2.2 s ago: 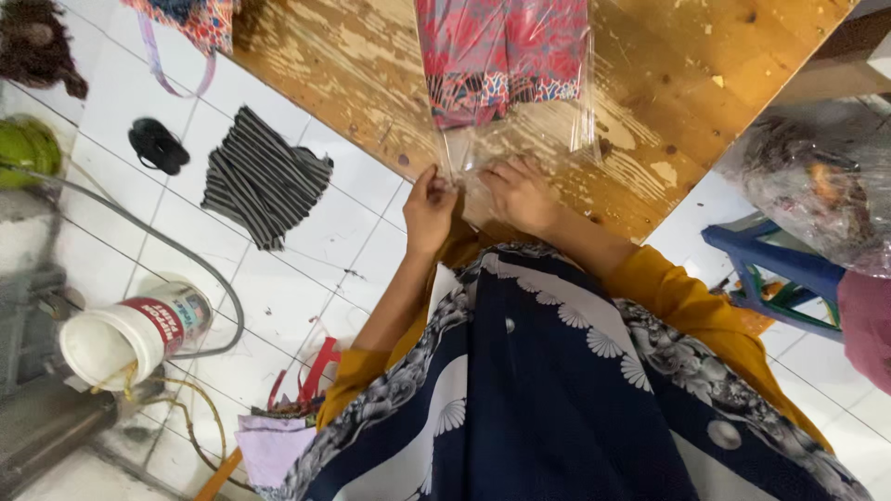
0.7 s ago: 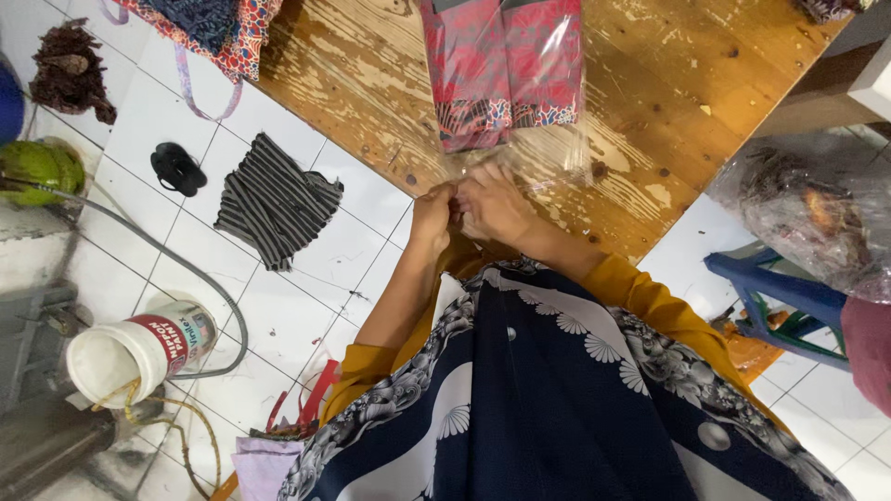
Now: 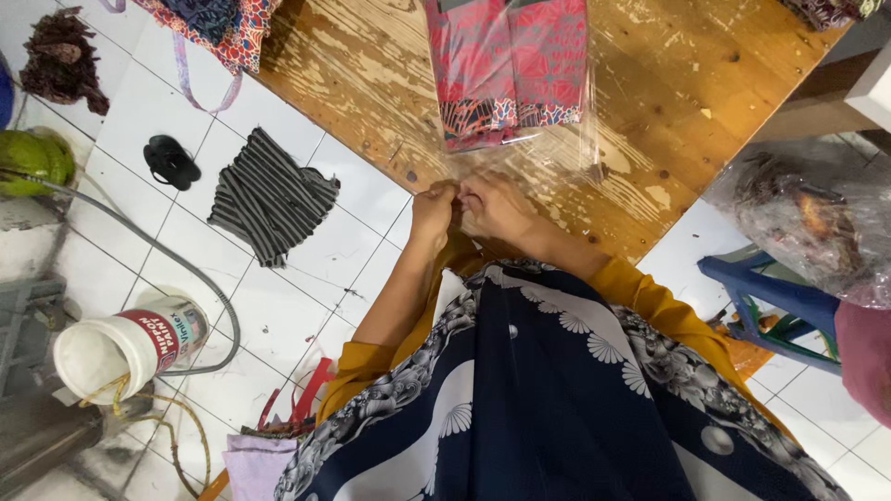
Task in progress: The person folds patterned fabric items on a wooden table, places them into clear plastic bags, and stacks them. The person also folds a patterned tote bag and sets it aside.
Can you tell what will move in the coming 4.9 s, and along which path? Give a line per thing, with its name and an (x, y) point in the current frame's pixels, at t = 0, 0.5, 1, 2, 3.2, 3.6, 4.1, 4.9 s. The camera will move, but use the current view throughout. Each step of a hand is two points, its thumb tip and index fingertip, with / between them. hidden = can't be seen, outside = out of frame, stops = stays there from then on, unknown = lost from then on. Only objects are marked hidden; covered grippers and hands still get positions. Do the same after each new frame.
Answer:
left hand: (452, 187)/(460, 188) (451, 185)/(458, 188) (453, 201)/(452, 200) (466, 211)/(476, 197) (503, 208)/(518, 183) (530, 195)/(557, 169) (525, 188)/(554, 168) (526, 227)/(541, 194)
right hand: (471, 199)/(465, 191) (483, 220)/(493, 220) unknown

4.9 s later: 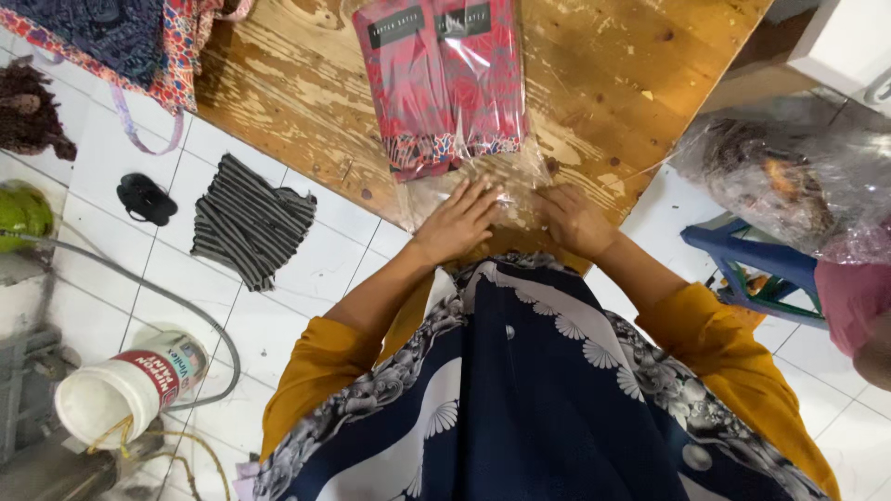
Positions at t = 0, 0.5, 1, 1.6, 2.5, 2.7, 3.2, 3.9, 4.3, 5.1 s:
folded pink patterned fabric bundle: (405, 86) (405, 86) (405, 86) (405, 86) (405, 86) (405, 86) (451, 99) (498, 113) (486, 121) (446, 73)
folded pink patterned fabric bundle: (483, 74) (483, 74) (483, 74) (483, 74) (483, 74) (483, 74) (525, 77) (561, 59) (541, 68) outside
clear plastic bag: (450, 114) (446, 100) (446, 99) (457, 104) (464, 110) (465, 111) (489, 115) (534, 101) (515, 105) (472, 67)
left hand: (487, 230)/(498, 196) (474, 188)/(481, 178) (469, 184)/(481, 168) (428, 223)/(433, 206) (424, 227)/(433, 209) (431, 235)/(438, 213) (429, 148)/(410, 134) (424, 68)/(414, 74) (467, 31)/(471, 31) outside
right hand: (550, 216)/(536, 197) (562, 158)/(566, 140) (526, 177)/(516, 167) (564, 201)/(557, 195) (553, 201)/(543, 189) (550, 195)/(544, 188) (537, 219)/(531, 196) (581, 141)/(584, 130) (570, 119)/(567, 115) (592, 61)/(613, 43)

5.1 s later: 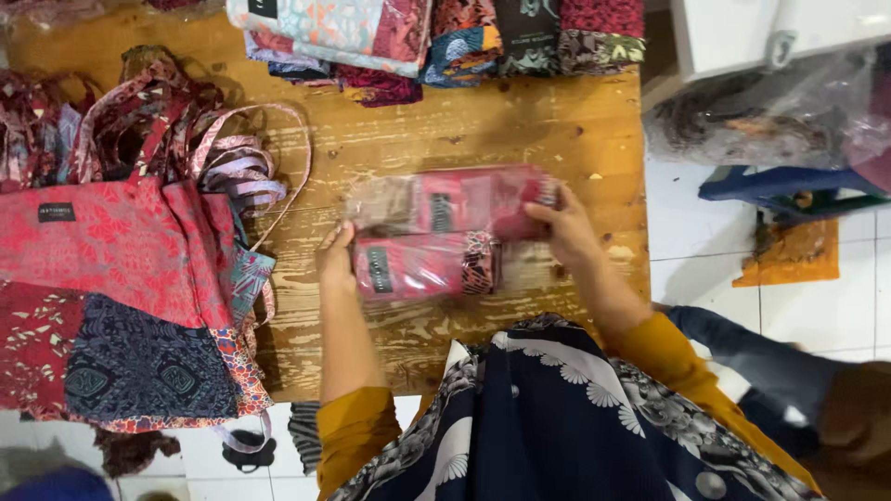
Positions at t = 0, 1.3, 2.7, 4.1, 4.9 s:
folded pink patterned fabric bundle: (422, 264) (366, 278) (412, 214) stops
folded pink patterned fabric bundle: (484, 203) (441, 105) stops
clear plastic bag: (439, 237) (381, 262) (574, 237) hidden hidden
left hand: (348, 224)/(350, 221) (314, 285)/(293, 270) (548, 273)/(542, 243) outside outside
right hand: (530, 205)/(538, 178) (404, 270)/(413, 243) (625, 232)/(602, 196) (855, 43)/(844, 26) outside

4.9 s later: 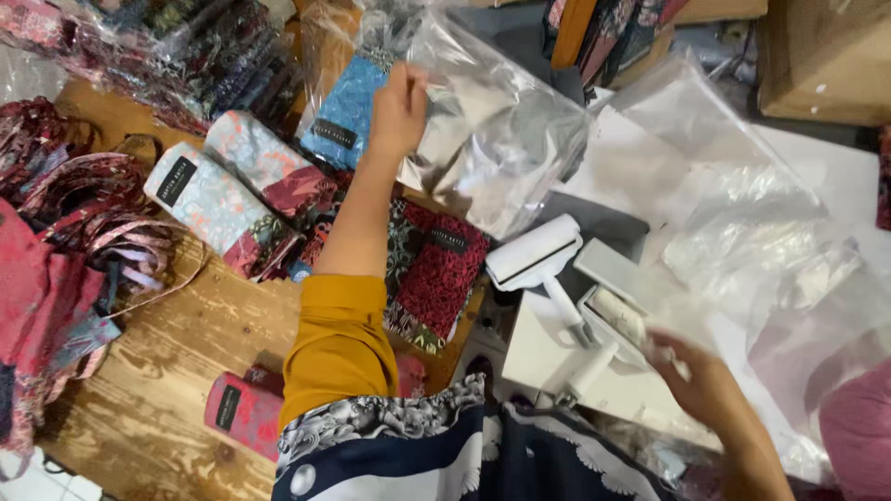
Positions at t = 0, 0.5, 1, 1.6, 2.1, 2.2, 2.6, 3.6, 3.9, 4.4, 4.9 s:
folded pink patterned fabric bundle: (248, 413) (248, 413) (248, 413) (248, 413) (248, 413) (248, 413) (248, 413) (248, 413) (289, 357) (312, 365) (302, 393)
clear plastic bag: (494, 125) (461, 244) (297, 481) (148, 424) (145, 407) (162, 398) (194, 375) (161, 332) (161, 345) (158, 364) (133, 387)
left hand: (418, 80)/(416, 80) (347, 160)/(355, 158) outside outside (134, 500)/(131, 494) (138, 498)/(132, 490) (151, 477)/(151, 470) (217, 390)/(220, 380) (214, 413)/(220, 388) (171, 458)/(169, 447) (133, 462)/(128, 432)
right hand: (643, 365)/(644, 335) (509, 228)/(546, 161) (326, 411)/(296, 381) (143, 368)/(114, 334) (176, 484)/(168, 469) (186, 482)/(180, 467) (197, 441)/(206, 435) (214, 396)/(210, 387) (264, 373)/(291, 351) (270, 385)/(297, 348) (263, 415)/(281, 371)

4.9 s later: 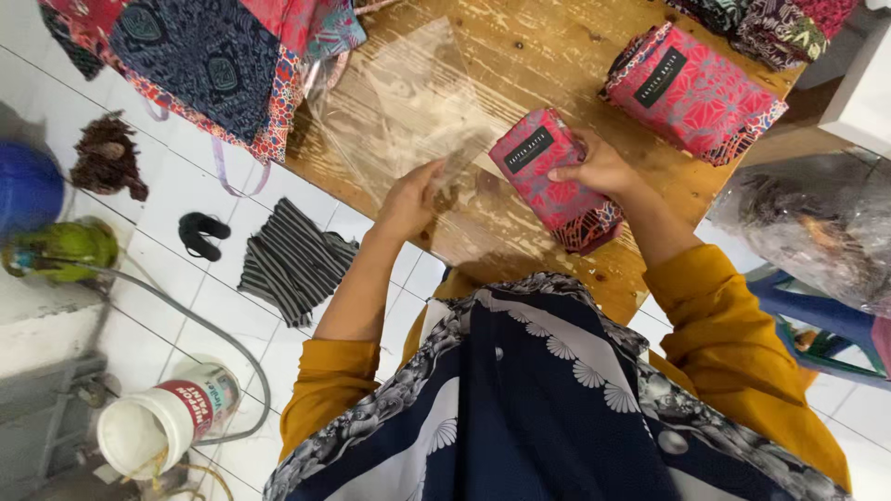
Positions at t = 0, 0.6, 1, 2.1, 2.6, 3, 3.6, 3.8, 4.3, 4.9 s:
folded pink patterned fabric bundle: (554, 181) (598, 203) (541, 218) (537, 215) (528, 189) (532, 180) (521, 166) (518, 159) (518, 136) (502, 106)
clear plastic bag: (406, 132) (439, 126) (458, 124) (483, 109) (473, 114) (475, 106) (471, 112) (467, 117) (463, 107) (466, 91)
left hand: (435, 195)/(439, 160) (482, 185)/(488, 155) (521, 204)/(523, 159) (535, 186)/(567, 157) (471, 175)/(465, 175) (483, 175)/(487, 181) (518, 173)/(509, 166) (515, 171)/(513, 166) (510, 186)/(521, 196) (560, 150)/(562, 121)
right hand: (550, 179)/(563, 139) (613, 199)/(601, 156) (557, 213)/(528, 174) (539, 192)/(534, 176) (549, 171)/(542, 165) (553, 162)/(547, 156) (579, 167)/(576, 152) (577, 209)/(594, 178) (572, 162)/(581, 151) (565, 139)/(573, 130)

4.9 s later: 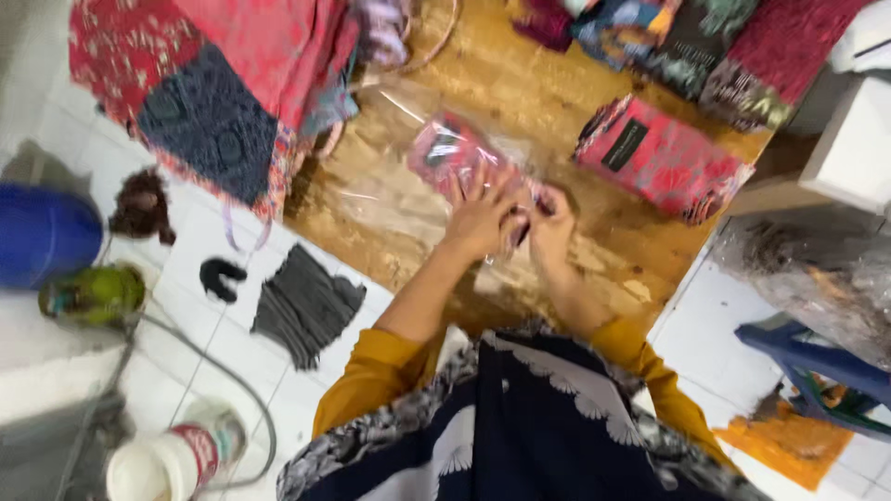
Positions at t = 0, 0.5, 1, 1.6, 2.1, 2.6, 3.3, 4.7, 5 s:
folded pink patterned fabric bundle: (471, 174) (473, 171) (449, 171) (442, 182) (528, 219) (505, 214) (458, 215) (441, 232) (442, 229)
clear plastic bag: (432, 167) (429, 162) (421, 151) (417, 173) (506, 197) (522, 201) (464, 210) (443, 206) (447, 192)
left hand: (516, 220)/(517, 193) (473, 233)/(478, 244) (439, 224)/(438, 229) (432, 216)/(446, 218) (499, 259)/(488, 253) (589, 265)/(603, 246) (473, 249)/(501, 258) (390, 205)/(388, 207) (392, 203)/(376, 218)
right hand: (532, 201)/(539, 192) (527, 202)/(549, 189) (482, 205)/(500, 195) (488, 215)/(491, 203) (560, 258)/(572, 248) (550, 270)/(565, 252) (491, 258)/(495, 245) (463, 243)/(457, 207) (473, 223)/(489, 171)

